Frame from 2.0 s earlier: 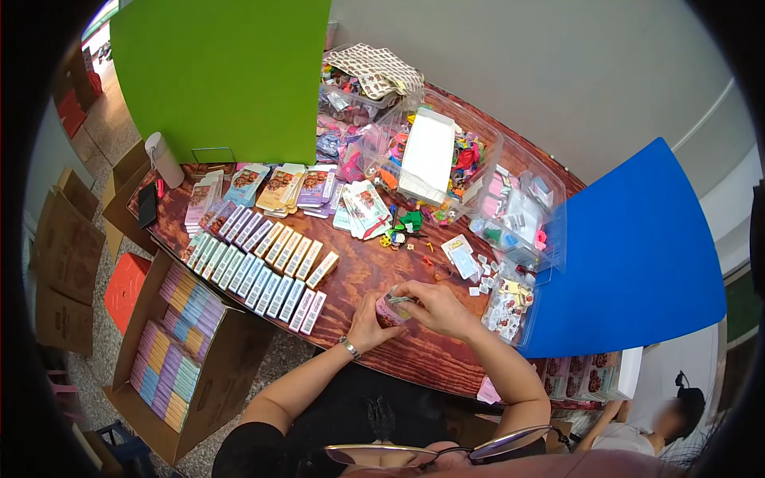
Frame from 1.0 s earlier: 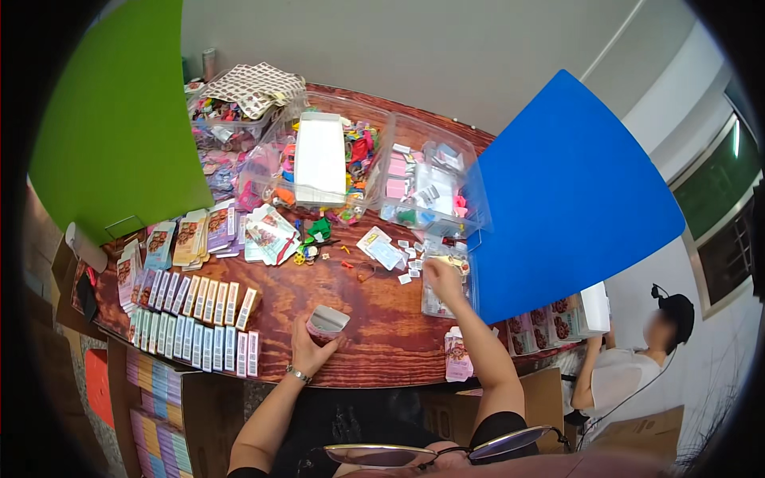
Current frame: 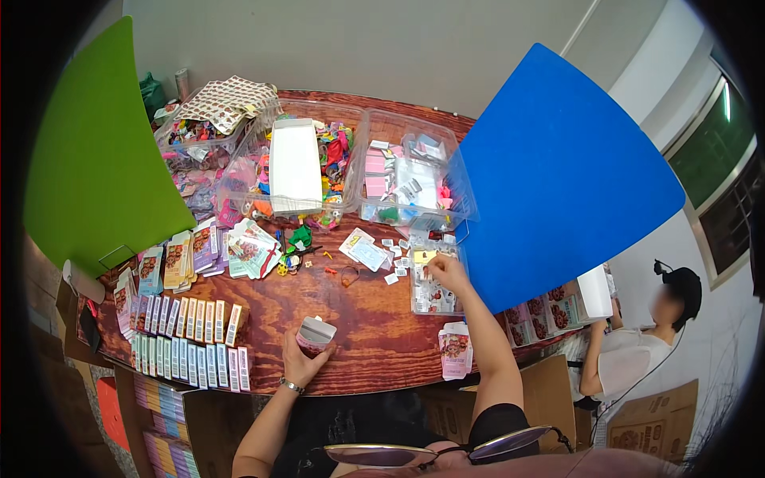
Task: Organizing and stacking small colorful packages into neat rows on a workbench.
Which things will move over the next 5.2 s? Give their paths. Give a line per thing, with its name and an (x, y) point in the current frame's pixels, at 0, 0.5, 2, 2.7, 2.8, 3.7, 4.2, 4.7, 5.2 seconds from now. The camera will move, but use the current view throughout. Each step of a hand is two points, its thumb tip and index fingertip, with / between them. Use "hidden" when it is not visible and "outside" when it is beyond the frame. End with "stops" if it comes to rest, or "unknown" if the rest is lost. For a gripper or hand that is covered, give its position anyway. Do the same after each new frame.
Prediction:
small pink carton: (314, 337) (315, 337) (330, 331) (327, 334) (329, 331) (318, 331) (319, 336) (321, 350) (313, 350)
left hand: (328, 350)/(304, 331) (330, 350)/(304, 332) (345, 346)/(318, 327) (343, 347)/(316, 328) (345, 346)/(317, 326) (338, 343)/(302, 316) (333, 348)/(308, 327) (320, 357)/(317, 344) (320, 354)/(312, 345)
right hand: (430, 264)/(432, 264) (416, 282)/(420, 273) (437, 271)/(437, 273) (439, 275)/(443, 273) (439, 273)/(443, 270) (336, 334)/(328, 321) (340, 341)/(337, 333) (336, 341)/(326, 332) (330, 347)/(324, 340)

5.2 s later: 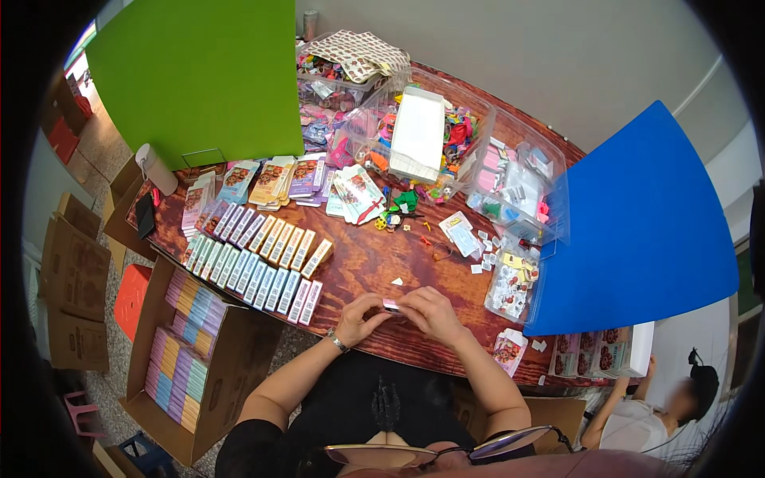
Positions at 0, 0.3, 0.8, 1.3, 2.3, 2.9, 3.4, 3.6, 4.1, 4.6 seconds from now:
small pink carton: (392, 307) (391, 306) (393, 309) (395, 308) hidden hidden (321, 309) stops
small pink carton: (508, 351) (508, 351) (508, 351) (508, 351) (508, 351) (506, 358) (444, 319) (430, 319) (415, 311) (411, 304)
small pink carton: hidden hidden hidden hidden hidden hidden hidden hidden (465, 330) (463, 295)
stack of flat pink cartons: (510, 354) (510, 354) (510, 354) (510, 354) (510, 354) (510, 354) (510, 354) (510, 354) (468, 330) (465, 300)
left hand: (388, 314)/(384, 303) (387, 314)/(382, 301) (387, 316)/(388, 305) (388, 316)/(389, 305) (315, 296)/(320, 279) (348, 307)/(352, 284) (445, 345)/(420, 292) (432, 344)/(407, 291) (414, 334)/(395, 283) (408, 323)/(399, 292)
right hand: (404, 310)/(401, 302) (403, 312)/(398, 303) (405, 327)/(397, 310) (410, 319)/(407, 303) (444, 319)/(443, 303) (514, 357)/(538, 349) (453, 330)/(455, 327) (446, 335)/(451, 326) (451, 345)/(474, 323) (414, 324)/(421, 312)

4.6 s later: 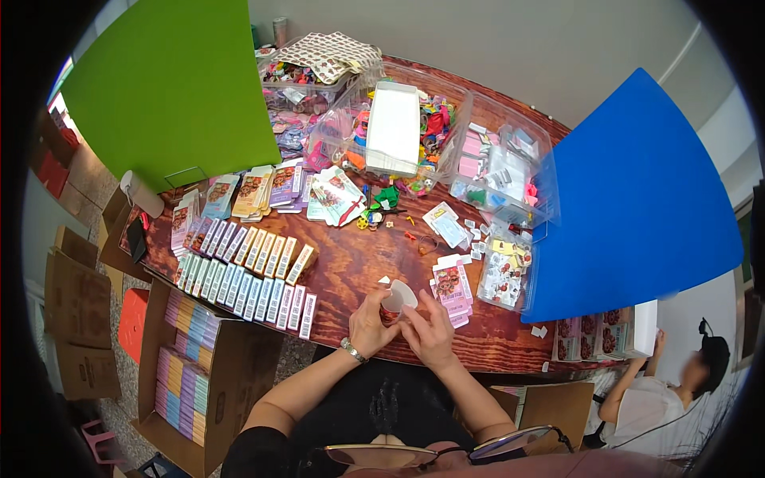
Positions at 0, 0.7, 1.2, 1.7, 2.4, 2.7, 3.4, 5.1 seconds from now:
small pink carton: (396, 302) (395, 308) (393, 305) (398, 308) (384, 298) (382, 294) stops
dark ring bracelet: (427, 246) (427, 246) (427, 246) (427, 246) (427, 246) (424, 245) (409, 257) (409, 257)
left hand: (400, 321)/(386, 291) (399, 323)/(388, 288) (391, 325)/(381, 282) (396, 325)/(388, 284) (397, 315)/(381, 284) (390, 312)/(373, 283) (388, 314)/(371, 282) (384, 308)/(362, 289)
right hand: (404, 322)/(409, 310) (403, 309)/(405, 300) (405, 316)/(407, 301) (400, 318)/(408, 293) (439, 246)/(446, 238) (426, 240)/(431, 233) (452, 227)/(463, 225) (413, 249)/(415, 236)

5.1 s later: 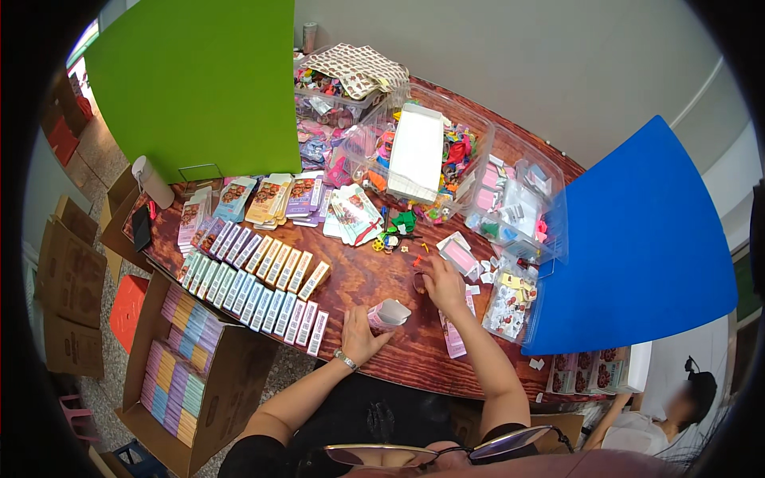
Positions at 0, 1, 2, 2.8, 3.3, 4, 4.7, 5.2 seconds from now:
dark ring bracelet: (421, 283) hidden (400, 313) (399, 307) (397, 309) hidden hidden hidden
left hand: (391, 331)/(371, 310) (393, 329)/(370, 306) (399, 330)/(378, 300) (404, 332)/(379, 301) (405, 332)/(385, 301) (390, 334)/(372, 303) stops
right hand: (425, 276)/(428, 263) (411, 246)/(413, 238) (407, 310)/(396, 302) (403, 303)/(396, 293) (405, 304)/(401, 289) (500, 279)/(508, 278) (500, 304)/(502, 296) (487, 315)/(495, 303)

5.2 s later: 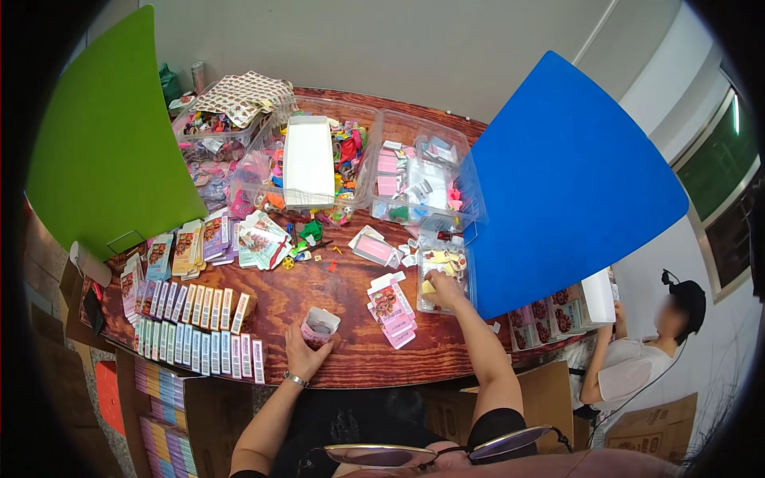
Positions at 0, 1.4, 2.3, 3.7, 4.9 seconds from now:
left hand: (330, 344)/(304, 318) (342, 333)/(316, 307) (337, 338)/(302, 311) unknown
right hand: (425, 296)/(430, 282) (336, 325)/(331, 311) (335, 331)/(336, 318) (329, 333)/(322, 327) (341, 336)/(335, 328)

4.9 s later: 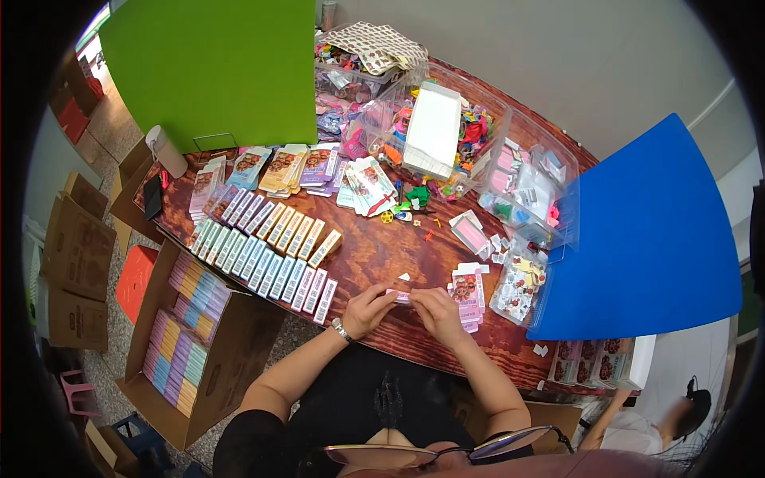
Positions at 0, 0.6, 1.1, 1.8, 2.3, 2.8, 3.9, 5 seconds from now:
small pink carton: (399, 296) (396, 300) (365, 304) (335, 298) (335, 304) stops
small pink carton: (467, 293) (467, 293) (467, 293) (466, 290) (453, 289) (410, 286) (408, 296) (414, 297)
left hand: (392, 304)/(396, 293) (388, 305)/(393, 297) (362, 322)/(374, 302) (345, 330)/(352, 306) (414, 327)/(403, 287) (416, 302)/(387, 262) (409, 315)/(398, 276) (411, 313)/(407, 272)
right hand: (416, 304)/(414, 295) (412, 311)/(409, 301) (371, 306)/(367, 292) (453, 302)/(482, 272) (464, 279)/(470, 268) (420, 298)/(426, 290) (418, 298)/(421, 291) (415, 300)/(421, 277)

